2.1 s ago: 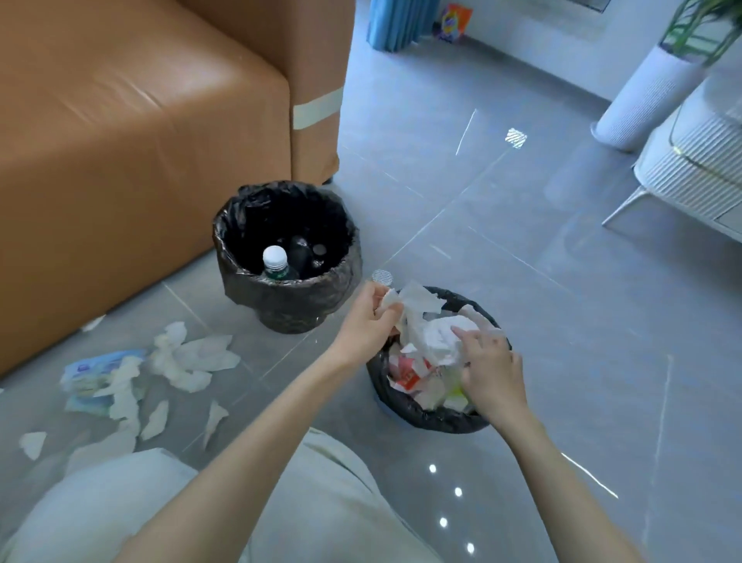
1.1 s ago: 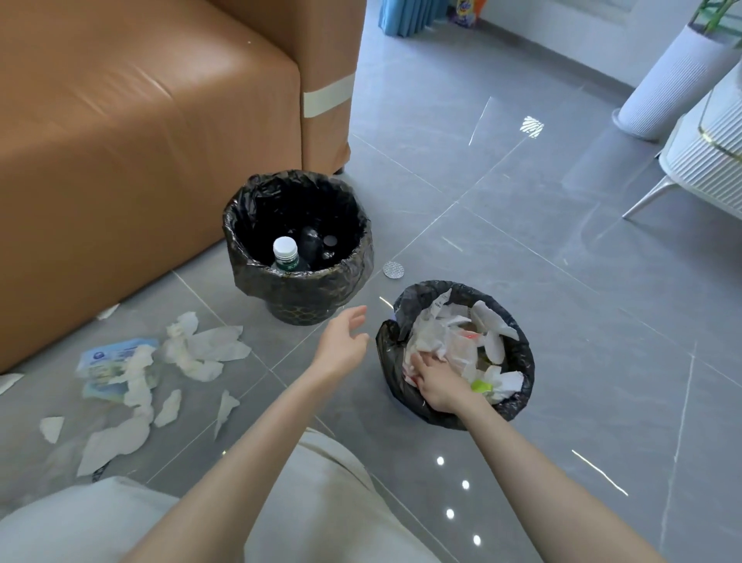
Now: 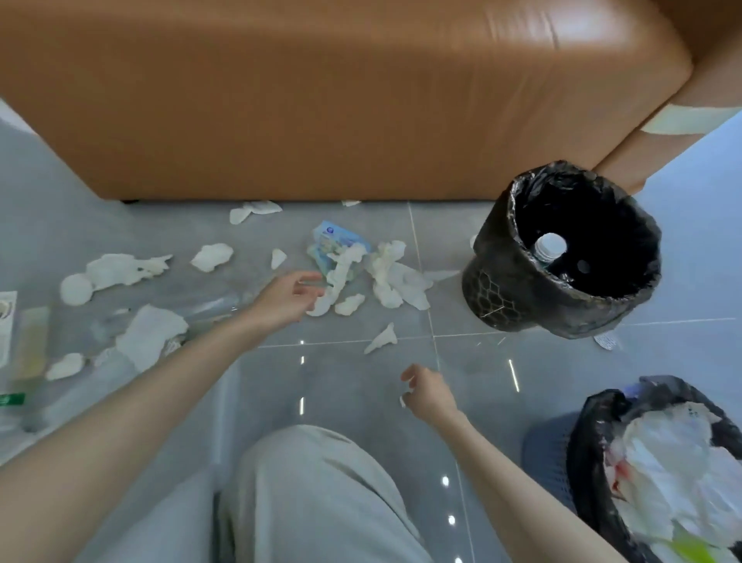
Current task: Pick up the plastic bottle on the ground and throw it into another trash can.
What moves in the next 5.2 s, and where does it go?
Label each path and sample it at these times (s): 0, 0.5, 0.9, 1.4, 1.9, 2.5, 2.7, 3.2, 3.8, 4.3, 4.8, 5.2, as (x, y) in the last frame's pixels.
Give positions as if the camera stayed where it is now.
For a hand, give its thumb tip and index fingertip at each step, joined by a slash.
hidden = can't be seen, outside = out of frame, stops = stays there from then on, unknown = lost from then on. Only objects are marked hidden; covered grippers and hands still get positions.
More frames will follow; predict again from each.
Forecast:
small pointed tissue scrap: (381, 339) (381, 339) (378, 342) (236, 358) (190, 400) hidden hidden hidden (221, 341) (221, 341) (221, 341) hidden
large white tissue sheet: (151, 334) (151, 334) (151, 334) (151, 334) (151, 334) (139, 352) (162, 364) (171, 328) (229, 382) (236, 377) (312, 241) (557, 224)
crumpled white tissue: hidden (85, 458) (85, 458) (85, 458) (85, 458) (99, 443) (115, 445) (64, 417) (188, 414) (151, 396) (167, 243) (494, 170)
flat clear plastic bag: hidden (91, 397) (91, 397) (91, 397) (91, 397) (108, 402) (123, 408) (151, 400) (204, 381) (187, 370) (221, 230) (510, 164)
left hand: (315, 291)/(325, 275) (251, 359)/(260, 343) (250, 354)/(256, 336) (147, 371)/(139, 357) (122, 448)/(72, 428) (114, 451)/(101, 440) (130, 447)/(119, 440) (92, 422)/(75, 401) (208, 420)/(210, 417) (180, 394)/(170, 396) (212, 255)/(196, 266) (489, 196)/(472, 199)
right hand: (409, 394)/(404, 376) (393, 393)/(394, 382) (378, 351)/(380, 345) (242, 354)/(246, 353) (195, 394)/(194, 395) (158, 361)/(140, 326) (176, 364)/(173, 346) (184, 328)/(204, 330) (239, 375)/(247, 366) (255, 373)/(260, 369) (319, 260)/(335, 265) (563, 250)/(565, 256)

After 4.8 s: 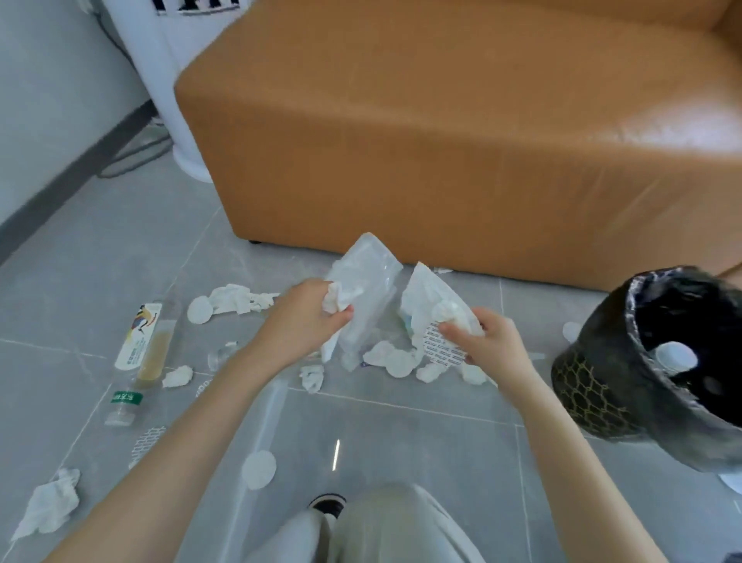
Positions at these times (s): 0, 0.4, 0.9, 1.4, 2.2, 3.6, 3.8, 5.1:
large white tissue sheet: (434, 306) (735, 347) outside outside outside hidden hidden hidden
crumpled white tissue: (340, 295) (704, 292) outside outside hidden hidden hidden hidden
flat clear plastic bag: (364, 284) (692, 279) outside outside outside outside outside hidden
left hand: (353, 305)/(335, 312) (667, 308)/(639, 305) outside outside outside (688, 517)/(686, 532) (735, 510)/(721, 509) (382, 371)/(383, 344)
right hand: (440, 327)/(452, 334) outside outside outside outside outside outside (467, 375)/(478, 348)

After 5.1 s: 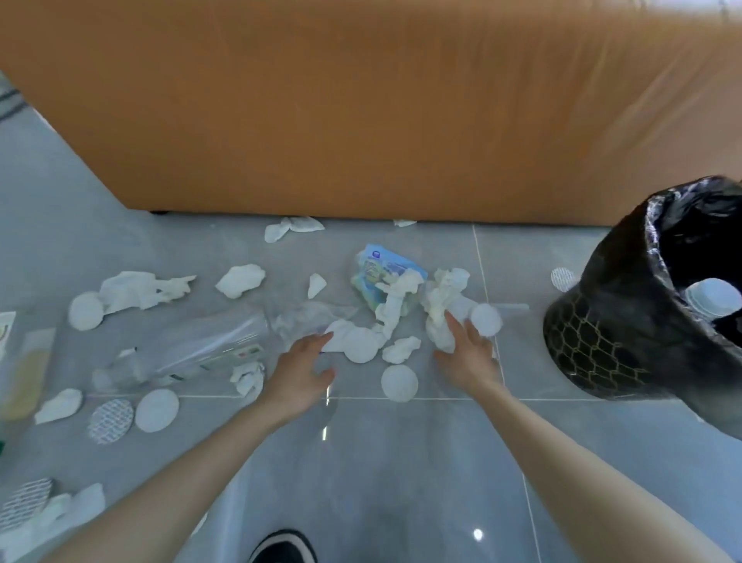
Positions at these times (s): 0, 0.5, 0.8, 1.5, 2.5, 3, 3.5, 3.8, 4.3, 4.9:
large clump of tissues: (446, 304) (426, 360) (440, 363) (411, 396) (454, 379) outside outside outside outside hidden
crinkled clear wrapper with tissue: (319, 325) (316, 326) (331, 347) (337, 381) (388, 320) outside outside outside hidden hidden
left hand: (330, 366)/(329, 330) (359, 372)/(357, 332) (364, 384)/(360, 356) (341, 405)/(328, 346) (399, 310)/(390, 306) outside outside outside outside outside
right hand: (439, 351)/(449, 315) (425, 399)/(430, 392) (422, 354)/(429, 370) (429, 401)/(400, 371) (468, 388)/(462, 382) outside outside outside outside outside

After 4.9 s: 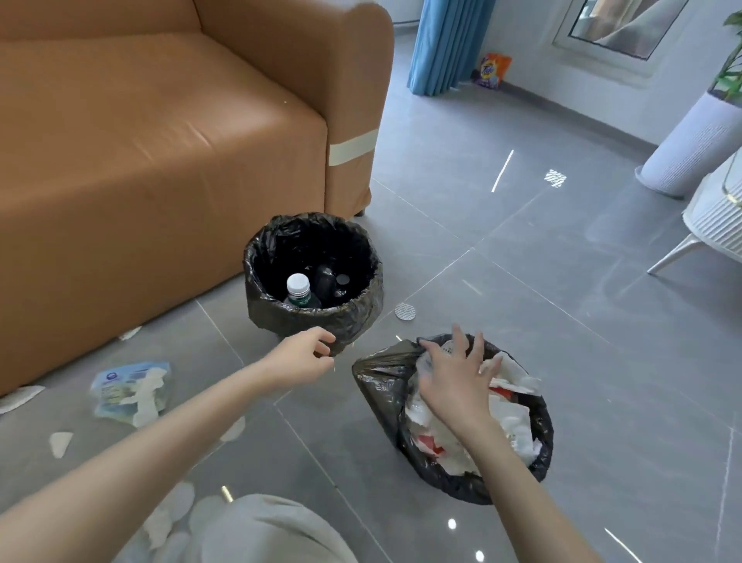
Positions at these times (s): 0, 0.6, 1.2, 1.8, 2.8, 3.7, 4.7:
small crumpled tissue piece: (145, 525) (145, 525) (142, 527) outside outside outside outside
stack of white round seals: (187, 514) (187, 514) (205, 527) outside (155, 521) outside outside
small purple sachet: (96, 515) (96, 515) (96, 515) (96, 515) (96, 515) outside outside
left hand: (332, 355)/(337, 334) (84, 488)/(98, 464) (154, 533)/(149, 495) outside outside outside outside
right hand: (428, 366)/(421, 338) (213, 443)/(207, 419) (213, 531)/(208, 500) outside/(150, 552) (161, 518)/(161, 489) outside outside

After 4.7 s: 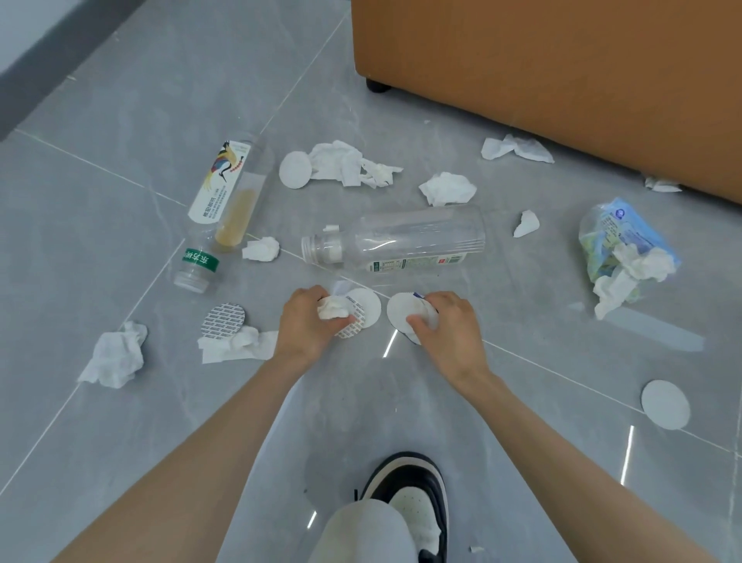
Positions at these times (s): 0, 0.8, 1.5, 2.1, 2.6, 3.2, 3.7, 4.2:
small crumpled tissue piece: (334, 308) (358, 305) (468, 276) hidden hidden outside hidden hidden
stack of white round seals: (408, 313) (422, 327) (574, 330) hidden hidden hidden hidden hidden
small purple sachet: (422, 298) (440, 310) (618, 332) hidden hidden hidden hidden hidden
printed round foil seal: (349, 320) (372, 327) (500, 307) hidden hidden hidden hidden hidden
left hand: (352, 316)/(332, 308) (373, 327)/(345, 286) (493, 299)/(470, 261) unknown
right hand: (415, 315)/(420, 302) (429, 326)/(432, 302) (576, 335)/(581, 325) unknown

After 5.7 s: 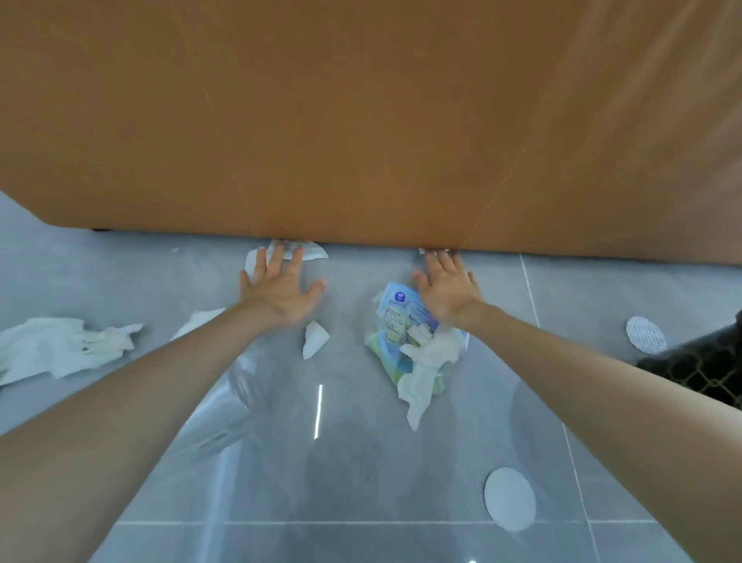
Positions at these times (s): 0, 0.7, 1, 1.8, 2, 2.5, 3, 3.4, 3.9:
twisted white tissue: (286, 252) (340, 352) (340, 396) (351, 383) (386, 390) (441, 466) (418, 434) (521, 386) hidden
tiny white tissue scrap: (429, 251) (381, 352) (394, 386) (448, 416) (459, 490) (504, 486) (525, 500) (576, 503) hidden
blue and green plastic wrapper: (408, 331) (408, 331) (408, 331) (408, 331) (408, 331) (453, 500) (439, 458) (551, 403) outside
long torn tissue strip: (425, 369) (425, 369) (425, 369) (425, 369) (487, 546) (496, 534) outside outside outside
white round seal: (509, 499) (509, 499) (509, 499) (509, 499) hidden hidden hidden (557, 543) outside
left hand: (322, 278)/(299, 243) (348, 369)/(329, 338) (331, 431)/(331, 381) (351, 400)/(349, 369) (392, 405)/(388, 373) (436, 501)/(432, 414) (407, 453)/(399, 426) (523, 412)/(520, 402) outside
right hand: (419, 270)/(429, 248) (374, 372)/(378, 329) (387, 404)/(388, 369) (446, 410)/(444, 393) (455, 496)/(462, 459) (506, 490)/(515, 493) (514, 524)/(525, 486) (564, 513)/(587, 496) outside

